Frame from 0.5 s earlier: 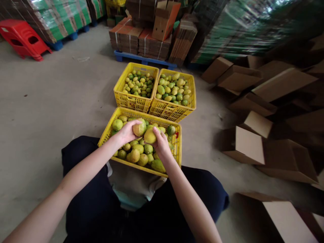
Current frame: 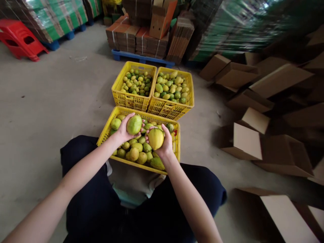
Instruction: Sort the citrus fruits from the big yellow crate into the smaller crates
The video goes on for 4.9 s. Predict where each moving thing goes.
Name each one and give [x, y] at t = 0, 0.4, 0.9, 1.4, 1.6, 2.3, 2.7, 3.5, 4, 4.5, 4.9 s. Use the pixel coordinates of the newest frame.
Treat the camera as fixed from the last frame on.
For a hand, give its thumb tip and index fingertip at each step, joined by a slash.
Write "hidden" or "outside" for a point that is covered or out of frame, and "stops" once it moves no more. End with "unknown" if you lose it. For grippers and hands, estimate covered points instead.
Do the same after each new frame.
green and tan citrus fruit: [134, 125] [135, 138] [135, 127] [137, 128] [136, 128] [138, 127] [137, 128] [137, 127] [139, 131] [161, 129] [162, 127]
round yellow-green citrus fruit: [156, 138] [156, 146] [157, 139] [153, 133] [153, 133] [156, 137] [156, 137] [158, 136] [147, 125] [143, 122] [147, 127]
left hand: [135, 113]/[143, 120] [142, 129]/[144, 136] [137, 116]/[145, 120] [135, 121]/[141, 123] [133, 120]/[140, 122] [135, 120]/[140, 119] [137, 117]/[144, 120] [137, 119]/[145, 120] [137, 124]/[142, 120] [145, 123]/[146, 120] [151, 141]/[149, 120]
right hand: [161, 123]/[151, 129] [157, 135]/[150, 140] [164, 122]/[151, 130] [156, 125]/[153, 127] [156, 126]/[154, 127] [160, 125]/[158, 127] [162, 125]/[157, 127] [163, 125]/[159, 128] [136, 133]/[141, 124] [150, 134]/[159, 122] [154, 132]/[162, 118]

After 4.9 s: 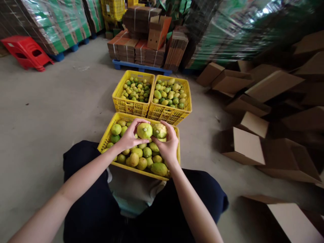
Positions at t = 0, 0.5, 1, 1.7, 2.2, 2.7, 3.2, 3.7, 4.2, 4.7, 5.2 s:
green and tan citrus fruit: [159, 131] [159, 129] [158, 127] [158, 129] [157, 126] [155, 134] [157, 132] [160, 140] [156, 145] stops
round yellow-green citrus fruit: [145, 131] [143, 125] [144, 121] [144, 123] [143, 120] [142, 127] [143, 127] [135, 135] [135, 141] [135, 144] [135, 144]
left hand: [149, 144]/[147, 124] [145, 135]/[144, 118] [138, 122]/[139, 117] [143, 127]/[143, 122] [137, 122]/[139, 117] [145, 130]/[144, 125] [140, 124]/[142, 124] [136, 121]/[143, 128] [143, 131]/[144, 141] [143, 134]/[146, 145] [142, 134]/[144, 143]
right hand: [152, 136]/[159, 123] [153, 135]/[162, 127] [163, 128]/[163, 125] [160, 129]/[159, 128] [163, 129]/[163, 125] [151, 136]/[155, 129] [161, 129]/[159, 127] [168, 126]/[156, 131] [159, 131]/[151, 138] [156, 134]/[148, 141] [155, 134]/[149, 141]

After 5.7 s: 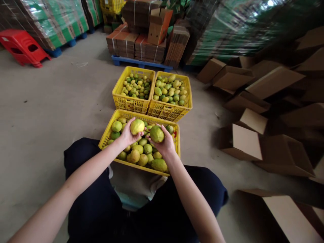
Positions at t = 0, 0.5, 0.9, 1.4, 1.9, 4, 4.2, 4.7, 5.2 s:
green and tan citrus fruit: [157, 134] [163, 131] [158, 132] [157, 134] [141, 131] hidden hidden hidden hidden
round yellow-green citrus fruit: [137, 127] [138, 127] [138, 127] [139, 127] [129, 124] [172, 95] stops
smaller oval yellow citrus fruit: hidden hidden hidden hidden hidden hidden hidden [134, 132] [175, 128]
left hand: [135, 118]/[143, 123] [134, 115]/[142, 112] [135, 117]/[143, 112] [137, 118]/[144, 113] [122, 119]/[126, 113] unknown
right hand: [160, 126]/[156, 125] [172, 122]/[168, 116] [166, 124]/[162, 120] [165, 126]/[161, 122] [143, 118]/[141, 121] [178, 122]/[178, 119] [169, 125]/[170, 124] [146, 133]/[145, 134] [179, 121]/[173, 121]

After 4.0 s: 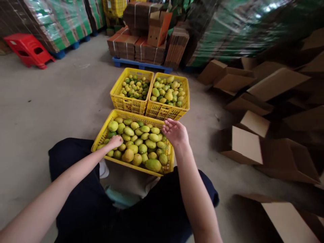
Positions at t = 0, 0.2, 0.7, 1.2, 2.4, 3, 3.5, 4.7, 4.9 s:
smaller oval yellow citrus fruit: hidden hidden [128, 130] [166, 127] [173, 135] [152, 126] [162, 121] [155, 124] [150, 126]
large bumpy yellow citrus fruit: [129, 155] [129, 155] [129, 155] [129, 155] [130, 153] [136, 114] [137, 120] [134, 119] [132, 119]
right hand: [169, 121]/[169, 119] [161, 125]/[162, 124] [138, 131]/[137, 133] [170, 120]/[164, 121] [176, 126]/[172, 127] [144, 129]/[154, 117] [164, 124]/[165, 120] [150, 130]/[159, 119] [149, 127]/[152, 122]

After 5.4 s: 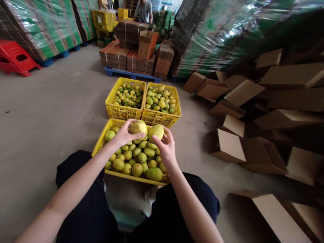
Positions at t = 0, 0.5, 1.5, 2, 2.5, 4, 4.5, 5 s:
smaller oval yellow citrus fruit: [156, 133] [158, 131] [156, 145] [156, 152] [157, 151] hidden [139, 127] [143, 131]
large bumpy yellow citrus fruit: [139, 130] [141, 127] [126, 130] [135, 149] [135, 148] [141, 141] [156, 136] [157, 133]
left hand: [144, 133]/[139, 124] [139, 128]/[139, 119] [124, 116]/[133, 119] [142, 137]/[147, 148] [141, 134]/[146, 146] [138, 130]/[141, 129] [146, 137]/[140, 120] [146, 139]/[147, 124]
right hand: [153, 135]/[158, 128] [158, 135]/[162, 127] [161, 129]/[151, 138] [157, 139]/[150, 148] [158, 137]/[150, 146] [133, 148]/[140, 135] [148, 140]/[156, 127] [153, 137]/[157, 124]

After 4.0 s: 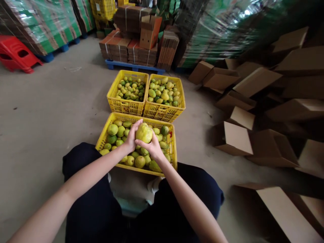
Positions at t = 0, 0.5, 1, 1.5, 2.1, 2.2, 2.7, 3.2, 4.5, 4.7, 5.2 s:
smaller oval yellow citrus fruit: hidden [141, 119] [145, 124] [145, 119] [136, 118] [134, 118] [136, 124] [132, 125] [142, 123] [142, 125] [140, 128]
large bumpy yellow citrus fruit: [144, 134] [159, 128] [160, 125] [158, 126] [153, 122] [154, 122] [159, 129] [156, 132] [157, 126] [158, 125] [155, 129]
left hand: [140, 123]/[143, 122] [149, 129]/[142, 113] [148, 132]/[149, 117] [142, 118]/[143, 120] [137, 113]/[141, 115] [133, 111]/[137, 114] [135, 114]/[139, 117] [133, 119]/[138, 114] [144, 129]/[142, 115] [147, 134]/[146, 118] [142, 119]/[143, 123]
right hand: [136, 141]/[142, 128] [151, 133]/[159, 119] [155, 130]/[160, 116] [161, 121]/[156, 124] [158, 125]/[156, 120] [160, 124]/[157, 121] [166, 119]/[159, 121] [162, 121]/[152, 123] [152, 133]/[158, 118] [153, 132]/[160, 117] unknown

